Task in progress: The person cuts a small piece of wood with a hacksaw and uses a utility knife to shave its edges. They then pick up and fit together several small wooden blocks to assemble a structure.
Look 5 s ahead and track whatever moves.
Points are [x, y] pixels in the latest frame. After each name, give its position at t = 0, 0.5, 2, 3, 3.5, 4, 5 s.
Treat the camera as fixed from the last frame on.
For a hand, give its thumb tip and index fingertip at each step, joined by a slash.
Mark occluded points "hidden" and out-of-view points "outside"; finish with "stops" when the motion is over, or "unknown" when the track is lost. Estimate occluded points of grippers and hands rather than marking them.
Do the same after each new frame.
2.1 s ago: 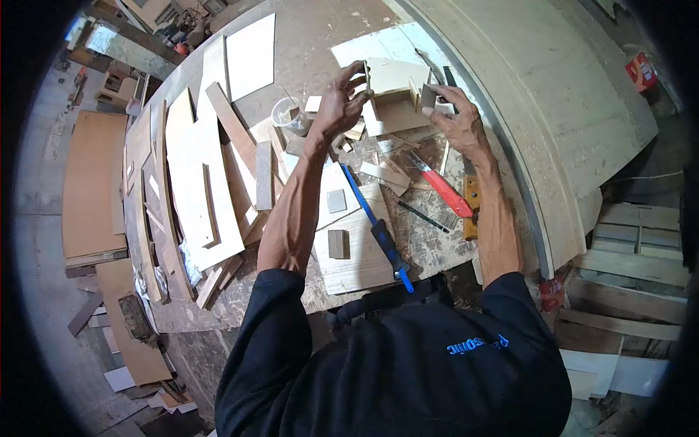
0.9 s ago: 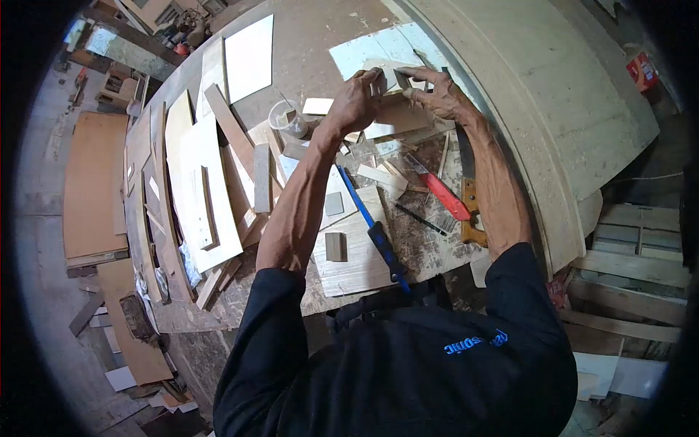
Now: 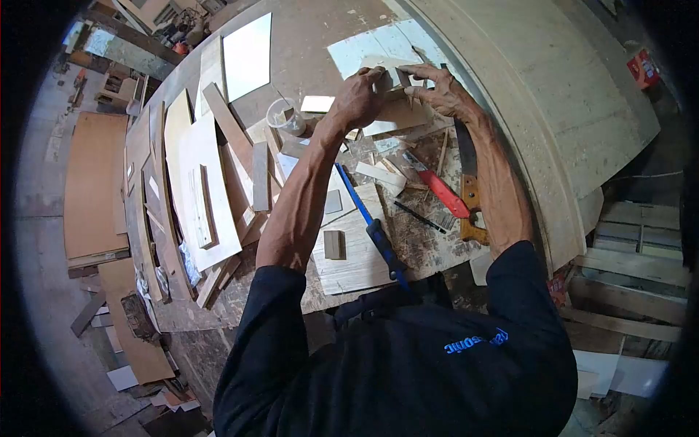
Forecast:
small square wood piece: [403, 78] [403, 79] [376, 181] [334, 237] [365, 240] [371, 243] [366, 254]
oblong grey wood piece: [383, 81] [382, 81] [307, 204] stops
blue hacksaw: [374, 227] [374, 227] [374, 227] [373, 229] [398, 226] [394, 214] [394, 214]
red utility knife: [439, 188] [439, 188] [439, 188] [439, 188] [439, 188] [439, 188] [420, 173]
left hand: [376, 95]/[384, 72] [380, 94]/[382, 70] [308, 221]/[302, 199] [333, 240]/[333, 233] [363, 246]/[364, 238] [365, 247]/[367, 242] [365, 259]/[368, 251]
right hand: [405, 92]/[401, 68] [406, 92]/[401, 69] [385, 184]/[385, 169] [384, 254]/[392, 236] [401, 242]/[405, 225] [413, 224]/[420, 214] [418, 184]/[422, 167]

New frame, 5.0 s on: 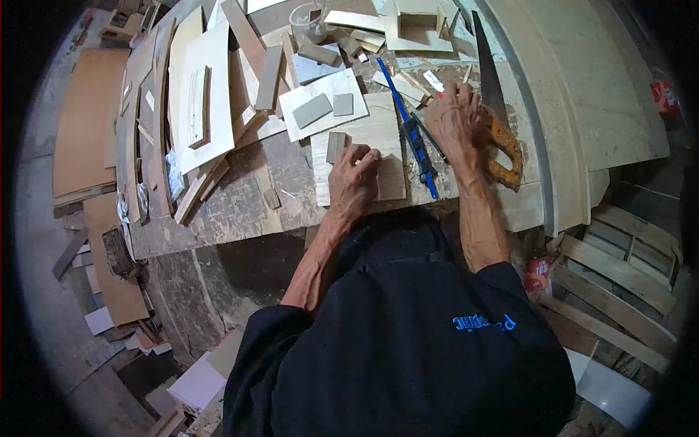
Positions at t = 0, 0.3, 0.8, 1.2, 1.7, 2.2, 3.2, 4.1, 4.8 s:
small square wood piece: [375, 158] [377, 163] [378, 171] [381, 178] [385, 178] [388, 187] stops
red utility knife: [441, 93] [447, 100] [432, 178] [416, 210] [418, 198] [410, 208] [410, 206] stops
left hand: [373, 164]/[378, 154] [369, 176]/[374, 164] [369, 188]/[375, 172] [374, 191]/[379, 178] [375, 188]/[381, 177] [379, 193]/[387, 184] stops
right hand: [439, 99]/[445, 85] [449, 110]/[455, 96] [436, 154]/[421, 154] [420, 193]/[400, 193] [411, 199]/[420, 193] [407, 210]/[411, 213] stops

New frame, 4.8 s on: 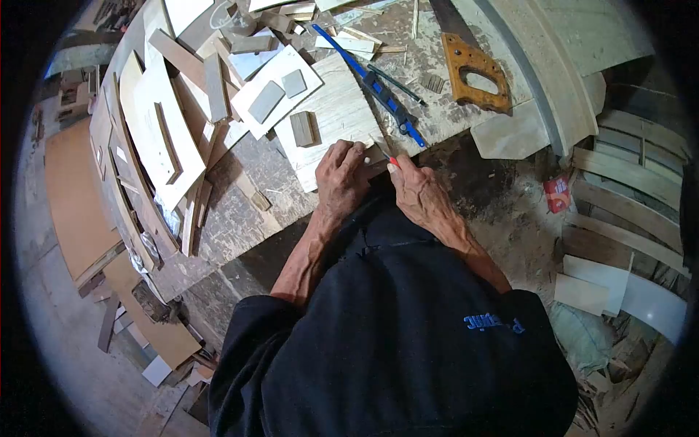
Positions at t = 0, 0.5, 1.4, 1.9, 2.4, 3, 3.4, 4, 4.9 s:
small square wood piece: [369, 147] [370, 145] [353, 164] [371, 166] [372, 163] [373, 161] [371, 158] [371, 157] [372, 170]
red utility knife: [393, 162] [395, 161] [409, 154] [403, 171] [398, 176] [397, 179] [397, 175] [392, 170] [407, 179]
left hand: [360, 162]/[364, 149] [361, 164]/[364, 148] [366, 170]/[351, 146] [364, 175]/[367, 162] [363, 173]/[367, 160] [364, 173]/[368, 160] [363, 175]/[369, 162] [364, 174]/[369, 160] [369, 186]/[373, 167]
right hand: [392, 171]/[399, 170] [392, 169]/[399, 168] [384, 153]/[390, 161] [397, 177]/[406, 177] [394, 186]/[403, 181] [394, 187]/[404, 185] [395, 189]/[404, 182] [391, 180]/[400, 175] [383, 170]/[391, 188]

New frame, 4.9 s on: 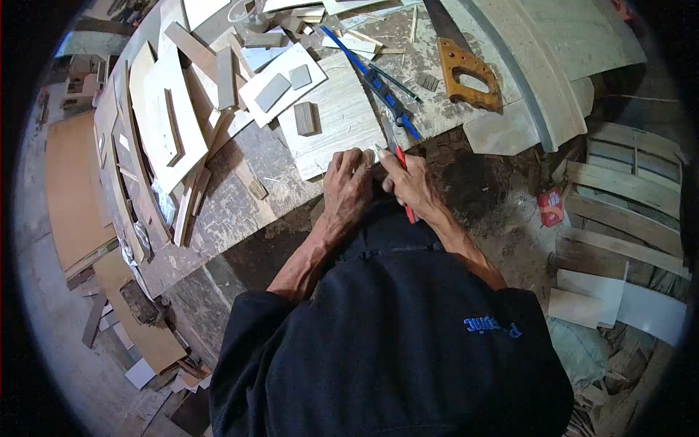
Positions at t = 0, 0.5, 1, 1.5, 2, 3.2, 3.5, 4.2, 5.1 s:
small square wood piece: [369, 156] [361, 150] [358, 140] [364, 144] [358, 144] stops
red utility knife: [402, 166] [399, 149] [388, 158] [389, 161] [395, 162] [393, 162] [392, 162] [396, 164] [390, 164]
left hand: [366, 172]/[370, 153] [351, 144]/[356, 143] [351, 153]/[353, 144] [355, 156]/[358, 150] [358, 155]/[356, 141] [354, 147]/[353, 139] stops
right hand: [380, 156]/[387, 175] [378, 147]/[378, 153] [385, 166]/[394, 165] [387, 171]/[396, 167] stops

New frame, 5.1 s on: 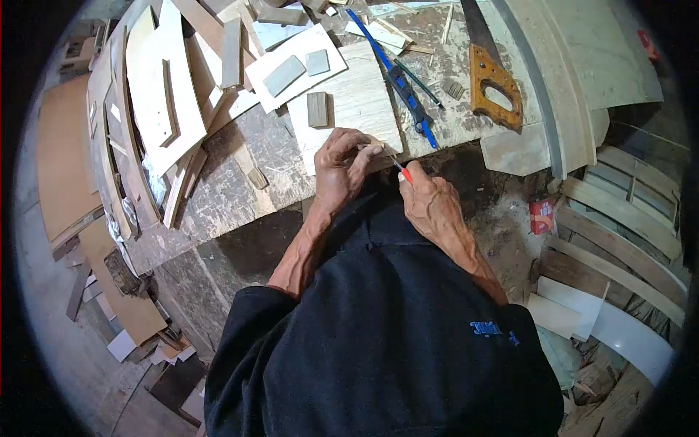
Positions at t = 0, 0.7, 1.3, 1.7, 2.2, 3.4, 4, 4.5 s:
red utility knife: [406, 174] [400, 169] [405, 173] [402, 170] [399, 164] [402, 167] [401, 163] [416, 155]
left hand: [374, 149]/[369, 143] [374, 149]/[369, 146] [374, 152]/[366, 145] [375, 151]/[364, 147] [376, 150]/[368, 145] [373, 153]/[362, 143] [374, 152]/[350, 126] [370, 159]/[341, 129]
right hand: [403, 181]/[411, 177] [401, 174]/[411, 171] [402, 180]/[411, 177] [402, 177]/[410, 172] [402, 173]/[410, 170] [404, 174]/[412, 173] [404, 169]/[412, 166] [395, 152]/[399, 163]

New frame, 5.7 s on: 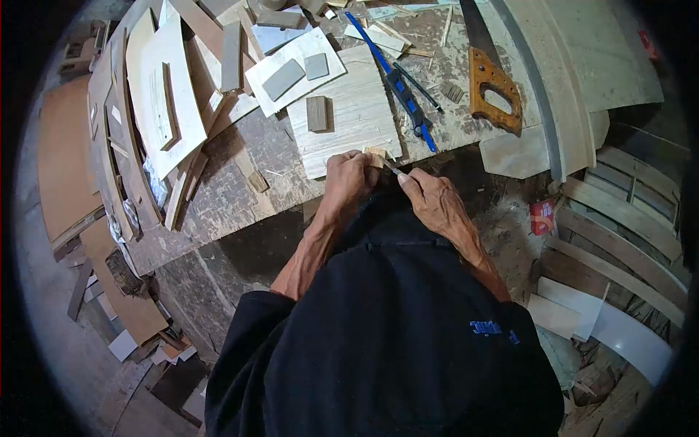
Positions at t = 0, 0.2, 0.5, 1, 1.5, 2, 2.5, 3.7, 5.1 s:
red utility knife: [402, 176] [402, 171] [396, 171] [397, 169] [397, 167] [412, 164] [412, 159] [383, 169] [390, 178]
left hand: [367, 157]/[374, 169] [368, 156]/[376, 167] [372, 167]/[373, 169] [372, 169]/[373, 170] [371, 156]/[374, 169] [364, 156]/[370, 158] [370, 166]/[375, 170] [365, 163]/[362, 163] [361, 156]/[350, 154]
right hand: [403, 175]/[414, 188] [403, 172]/[414, 185] [398, 171]/[410, 183] [400, 169]/[411, 182] [399, 166]/[407, 175] [397, 163]/[394, 175] [392, 163]/[399, 161] [386, 167]/[391, 179] [391, 178]/[403, 190]

